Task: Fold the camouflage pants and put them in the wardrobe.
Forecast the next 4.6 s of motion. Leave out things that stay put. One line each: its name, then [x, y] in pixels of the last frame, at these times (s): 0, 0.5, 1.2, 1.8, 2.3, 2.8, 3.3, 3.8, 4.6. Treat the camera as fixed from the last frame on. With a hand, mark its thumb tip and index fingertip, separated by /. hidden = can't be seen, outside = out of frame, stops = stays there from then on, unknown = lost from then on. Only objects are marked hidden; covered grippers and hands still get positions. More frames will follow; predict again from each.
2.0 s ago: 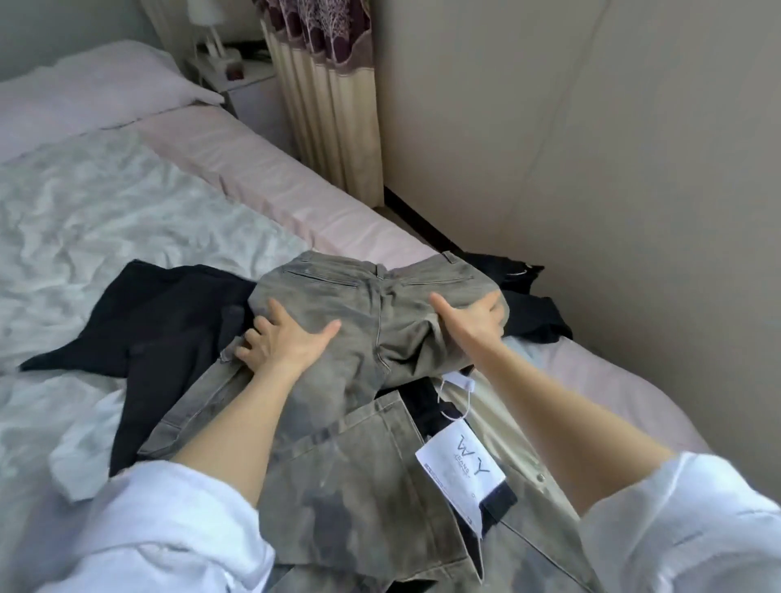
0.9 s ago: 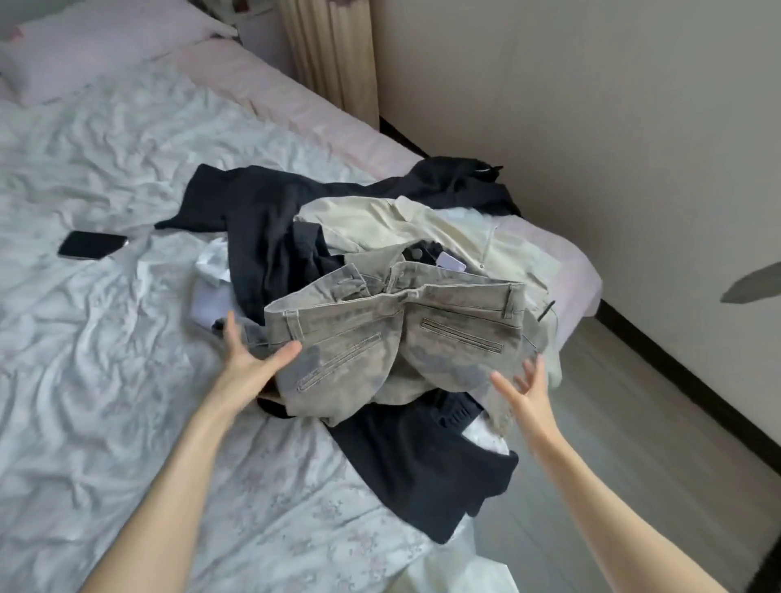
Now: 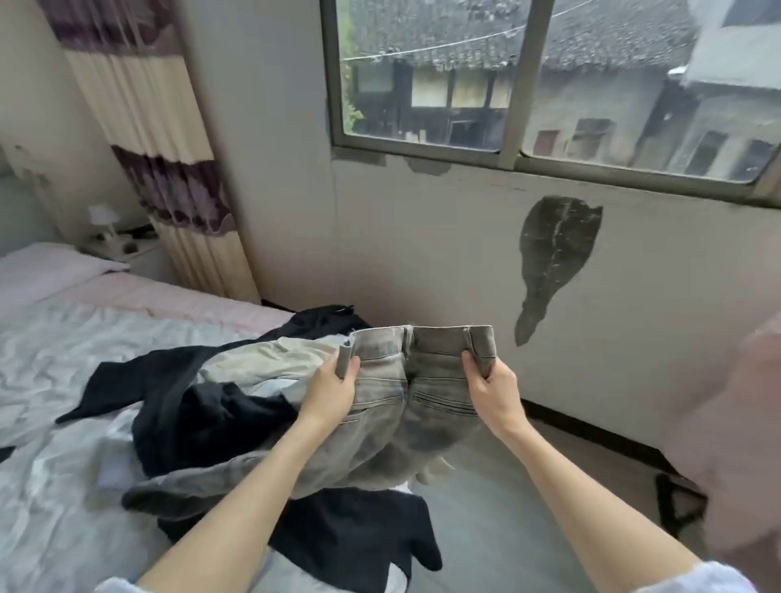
camouflage cargo pants: [384, 428] outside hidden hidden hidden hidden hidden outside outside
left hand: [356, 353]/[362, 359] outside unknown
right hand: [464, 352]/[463, 374] outside unknown

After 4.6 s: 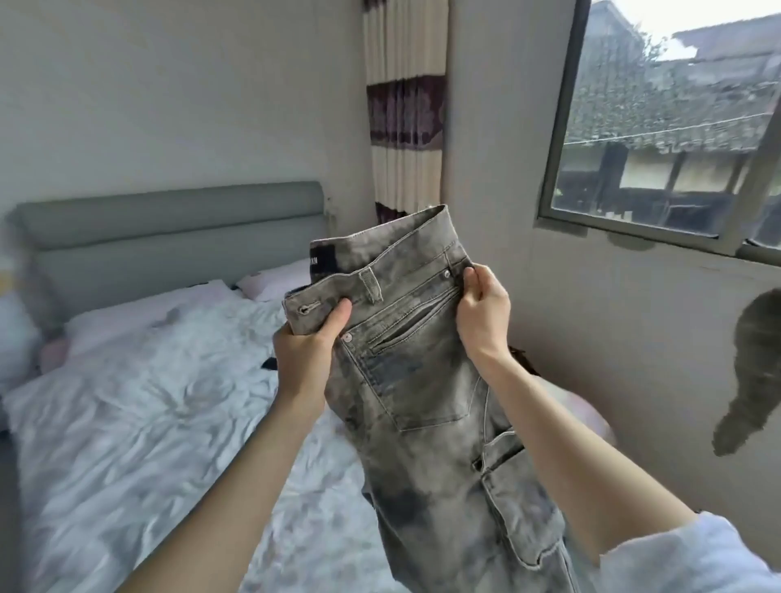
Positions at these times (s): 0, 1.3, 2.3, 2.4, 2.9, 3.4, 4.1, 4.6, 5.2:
camouflage cargo pants: [439, 440] [304, 493] [317, 504] [317, 504] [324, 510] [320, 496] [320, 496] [320, 496] [307, 479]
left hand: [349, 301]/[347, 305] [389, 532]/[393, 507] [431, 519]/[434, 511] [431, 537]/[435, 517] outside outside [326, 485]/[329, 470] [285, 441]/[276, 433] [243, 402]/[214, 405]
right hand: [470, 269]/[456, 276] [457, 578]/[459, 565] [489, 584]/outside [489, 588]/outside outside outside/[472, 566] [342, 477]/[340, 464] [293, 434]/[288, 423] [279, 396]/[287, 385]

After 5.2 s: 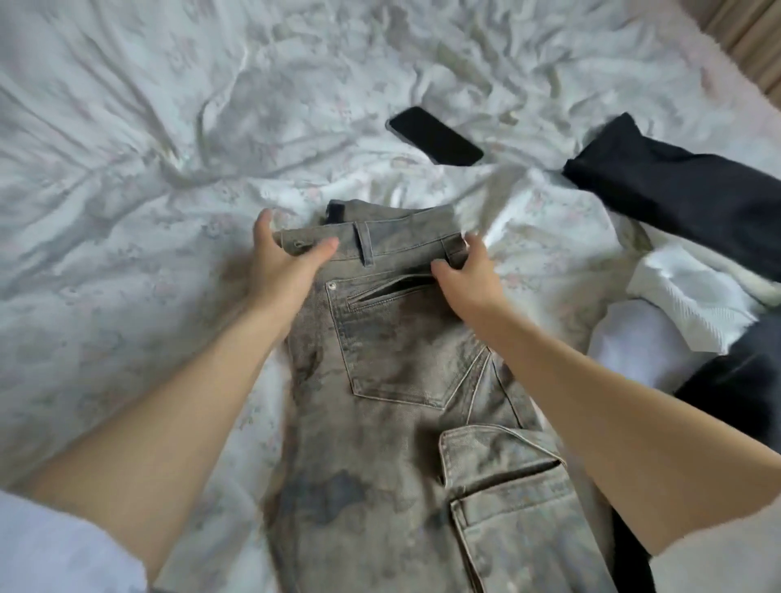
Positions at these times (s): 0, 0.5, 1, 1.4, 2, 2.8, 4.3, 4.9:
camouflage cargo pants: [421, 459] [430, 444] outside [468, 587] [468, 587] outside outside outside
left hand: [336, 236]/[268, 206] [331, 244]/[315, 199] outside outside [414, 481]/[395, 409] [386, 555]/[357, 487] outside outside
right hand: [435, 258]/[463, 229] [478, 270]/[465, 239] outside outside [456, 479]/[442, 410] [542, 501]/[548, 462] outside outside/[563, 582]

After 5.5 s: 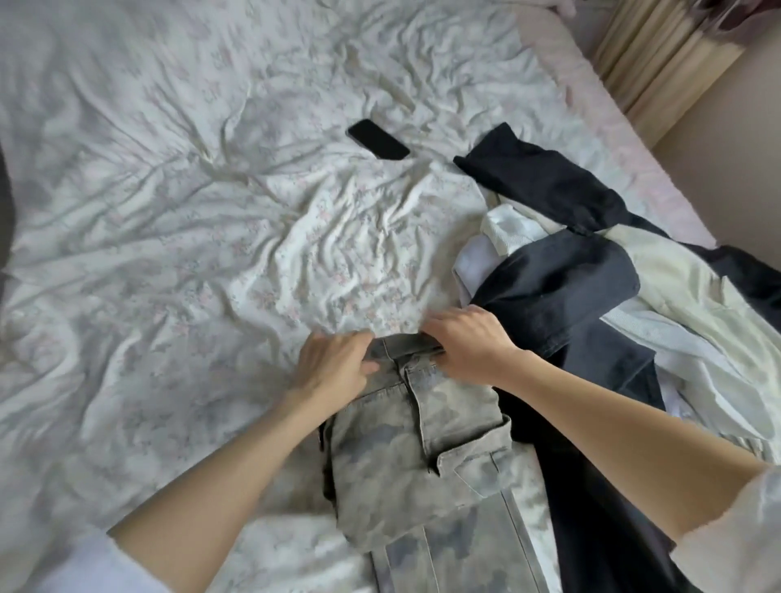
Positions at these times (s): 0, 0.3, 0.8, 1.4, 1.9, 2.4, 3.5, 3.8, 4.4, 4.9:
camouflage cargo pants: [421, 452] [399, 400] [416, 468] [409, 492] [409, 492] [413, 485] hidden hidden hidden hidden
left hand: [381, 353]/[370, 336] [322, 312]/[329, 294] outside/[413, 553] [414, 459]/[415, 419] [433, 425]/[447, 395] [407, 410]/[381, 374] unknown
right hand: [430, 344]/[417, 329] [419, 296]/[415, 281] outside/[477, 539] [431, 492]/[442, 456] [438, 452]/[457, 420] [458, 547]/[474, 559] outside unknown

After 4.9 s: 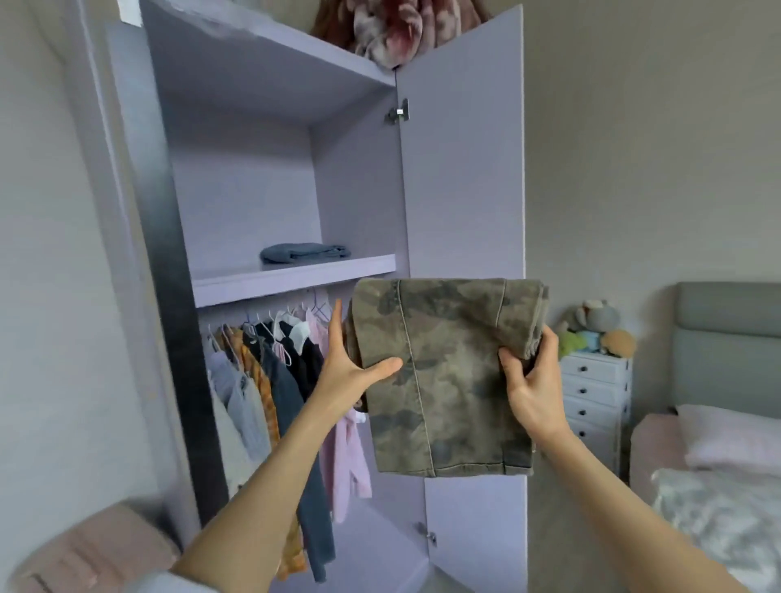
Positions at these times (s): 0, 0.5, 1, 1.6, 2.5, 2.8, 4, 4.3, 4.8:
camouflage cargo pants: [445, 377] [445, 274] [375, 208] [324, 195] [304, 233] [310, 224] [317, 220] [315, 235] [316, 234]
left hand: [407, 360]/[346, 296] [414, 248]/[385, 220] [353, 192]/[325, 166] [318, 192]/[282, 171] [289, 228]/[269, 228] [286, 207]/[283, 209] [302, 222]/[306, 201] [308, 246]/[312, 235] [299, 214]/[291, 200]
right hand: [501, 349]/[518, 319] [475, 253]/[486, 235] [398, 188]/[404, 171] [336, 163]/[335, 145] [315, 246]/[303, 231] [324, 218]/[316, 206] [329, 214]/[317, 204] [331, 241]/[313, 234] [322, 215]/[318, 204]

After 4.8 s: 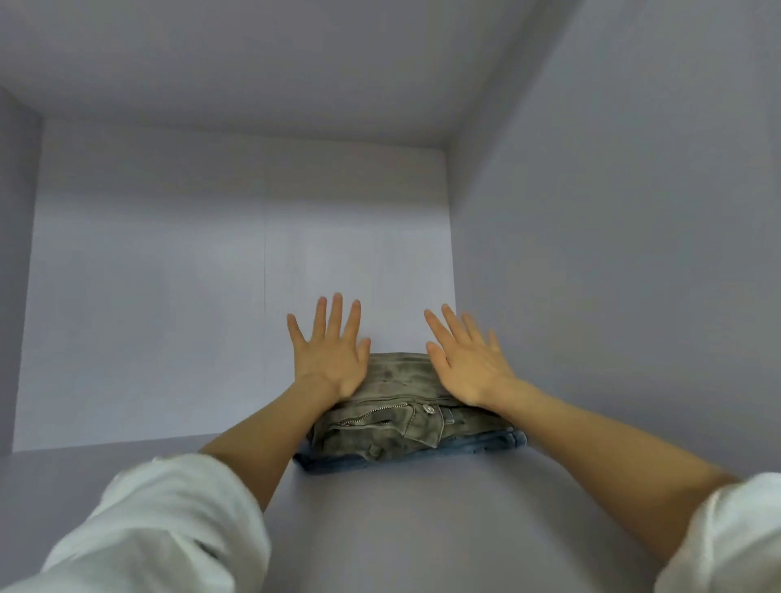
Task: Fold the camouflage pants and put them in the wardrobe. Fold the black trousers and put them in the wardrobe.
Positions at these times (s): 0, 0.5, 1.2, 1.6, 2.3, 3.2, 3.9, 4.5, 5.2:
left hand: [367, 339]/[357, 302] [339, 330]/[333, 287] unknown
right hand: [428, 343]/[426, 311] [411, 339]/[407, 322] unknown

